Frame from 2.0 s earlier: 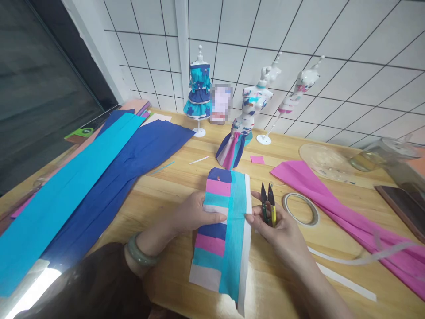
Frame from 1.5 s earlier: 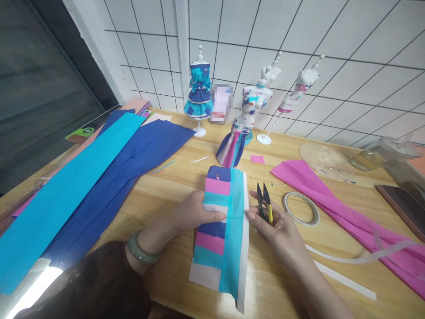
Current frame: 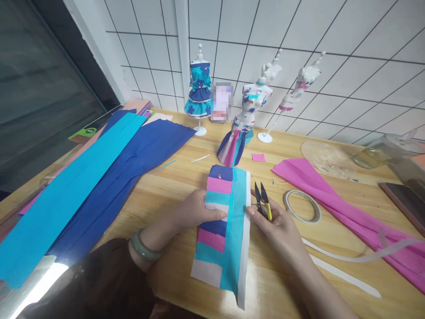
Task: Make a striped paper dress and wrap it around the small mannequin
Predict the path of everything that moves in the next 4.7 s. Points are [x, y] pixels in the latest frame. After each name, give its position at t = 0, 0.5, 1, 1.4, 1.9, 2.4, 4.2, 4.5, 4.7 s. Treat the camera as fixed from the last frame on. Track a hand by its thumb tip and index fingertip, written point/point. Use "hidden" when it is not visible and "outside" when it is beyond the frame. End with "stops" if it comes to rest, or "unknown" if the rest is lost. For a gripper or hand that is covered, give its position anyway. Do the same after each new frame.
striped paper panel: [224, 229] [223, 228] [222, 225] [223, 221] [218, 197] [215, 192] [213, 196] [211, 194] [218, 210]
black and yellow thread snips: [263, 202] [267, 201] [262, 204] [262, 204] [251, 210] [249, 209] [266, 205] [267, 204] [271, 206]
left hand: [229, 216]/[232, 202] [229, 215]/[231, 201] [228, 205]/[228, 200] [227, 201]/[232, 197] [219, 188]/[223, 186] [214, 182]/[218, 181] unknown
right hand: [248, 207]/[249, 196] [247, 205]/[250, 193] [244, 208]/[245, 204] [245, 208]/[251, 217] [234, 218]/[245, 226] [235, 219]/[242, 227] [252, 210]/[243, 208] [254, 206]/[247, 204] [259, 207]/[248, 206]

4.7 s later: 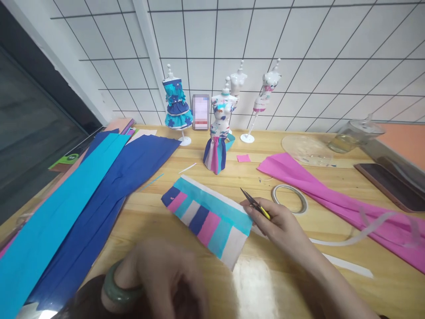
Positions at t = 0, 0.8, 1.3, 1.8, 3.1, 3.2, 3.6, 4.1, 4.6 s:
striped paper panel: [208, 219] [211, 249] [195, 255] [197, 261] [195, 265] stops
black and yellow thread snips: [256, 206] [247, 215] [236, 226] [236, 230] [233, 227] stops
left hand: outside/[210, 306] [233, 242]/[224, 246] [213, 206]/[210, 213] [222, 218]/[218, 224] [224, 221]/[220, 227] stops
right hand: [245, 209]/[236, 209] [233, 221]/[230, 221] [234, 218]/[231, 236] [229, 222]/[217, 227] [229, 218]/[224, 235] [229, 218]/[227, 238] [229, 218]/[221, 231] [227, 218]/[229, 238] [230, 215]/[237, 237]

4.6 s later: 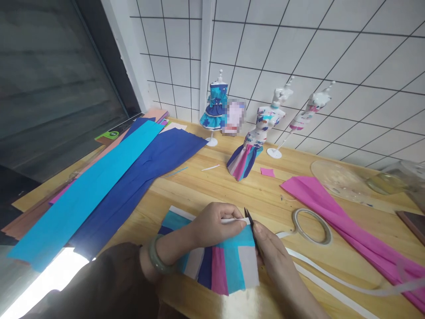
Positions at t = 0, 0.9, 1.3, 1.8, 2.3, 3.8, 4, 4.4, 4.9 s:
striped paper panel: [211, 257] [223, 254] [212, 263] [247, 204] [246, 208] [157, 158] [197, 177] [210, 185] [219, 192]
black and yellow thread snips: [254, 232] [292, 230] [262, 237] [292, 224] [301, 228] [254, 237] [250, 237] [244, 239] [258, 232]
left hand: [247, 225]/[241, 230] [235, 231]/[231, 227] [231, 238]/[228, 241] [237, 209]/[228, 222] [279, 317]/[269, 271] [185, 163]/[185, 173] [218, 186]/[212, 199] [230, 199]/[226, 209] [235, 217]/[230, 220]
right hand: [254, 221]/[254, 245] [268, 226]/[266, 216] [242, 247]/[240, 231] [275, 215]/[273, 210] [273, 217]/[278, 216] [258, 216]/[238, 223] [252, 218]/[234, 221] [245, 221]/[229, 221] [248, 219]/[244, 227]

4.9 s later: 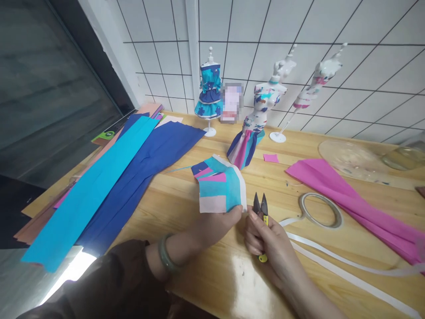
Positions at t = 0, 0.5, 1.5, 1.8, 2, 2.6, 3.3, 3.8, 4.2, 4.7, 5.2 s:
black and yellow thread snips: [262, 222] [263, 220] [247, 230] [249, 231] [250, 230] [250, 230] [250, 228] [250, 227] [249, 227] [249, 226] [245, 227]
left hand: [237, 207]/[233, 211] [243, 210]/[244, 210] [239, 203]/[237, 202] [241, 204]/[237, 208] [242, 204]/[239, 207] [244, 204]/[239, 211] [242, 203]/[240, 200] [242, 203]/[239, 199] [244, 203]/[241, 198] [244, 201]/[241, 204] [240, 196]/[236, 205]
right hand: [250, 210]/[248, 217] [248, 213]/[260, 230] [250, 213]/[241, 234] [250, 210]/[242, 239] [253, 210]/[241, 235] [252, 210]/[243, 236] [250, 210]/[243, 234] [250, 212]/[246, 239] [250, 211]/[247, 237] [249, 210]/[245, 230] [245, 215]/[242, 234]

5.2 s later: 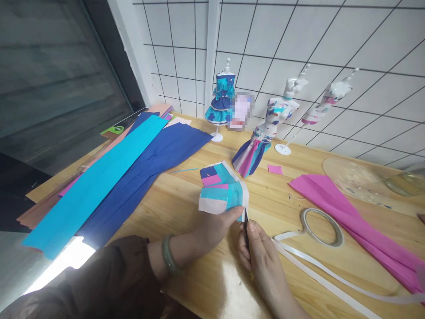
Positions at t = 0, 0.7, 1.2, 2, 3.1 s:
striped paper panel: [224, 186] [225, 185] [223, 185] [226, 184] [241, 202]
black and yellow thread snips: [247, 235] [246, 241] [246, 232] [242, 233] [287, 230]
left hand: [245, 203]/[239, 212] [242, 203]/[244, 203] [240, 200]/[241, 204] [240, 197]/[237, 187] [236, 195]/[242, 189]
right hand: [248, 222]/[243, 241] [252, 224]/[237, 245] [248, 226]/[237, 219] [233, 233]/[238, 209] [266, 232]/[261, 221]

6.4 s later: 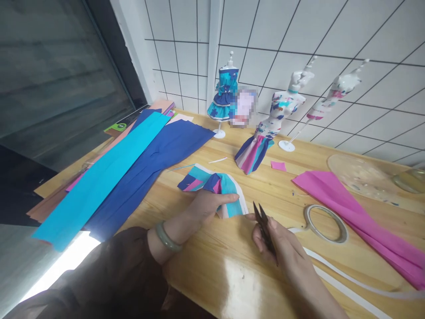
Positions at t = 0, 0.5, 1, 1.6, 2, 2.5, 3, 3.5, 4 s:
striped paper panel: [216, 185] [218, 188] [220, 191] [220, 193] [220, 192] [220, 193] [221, 193] [222, 193] [225, 190]
black and yellow thread snips: [265, 230] [258, 235] [255, 233] [256, 232] [256, 229] [257, 226] [256, 225] stops
right hand: [268, 217]/[247, 219] [256, 217]/[239, 226] [254, 216]/[243, 237] [256, 216]/[247, 243] [255, 216]/[253, 243] [256, 217]/[255, 244] [256, 217]/[256, 243] [255, 218]/[255, 242] [253, 220]/[254, 238]

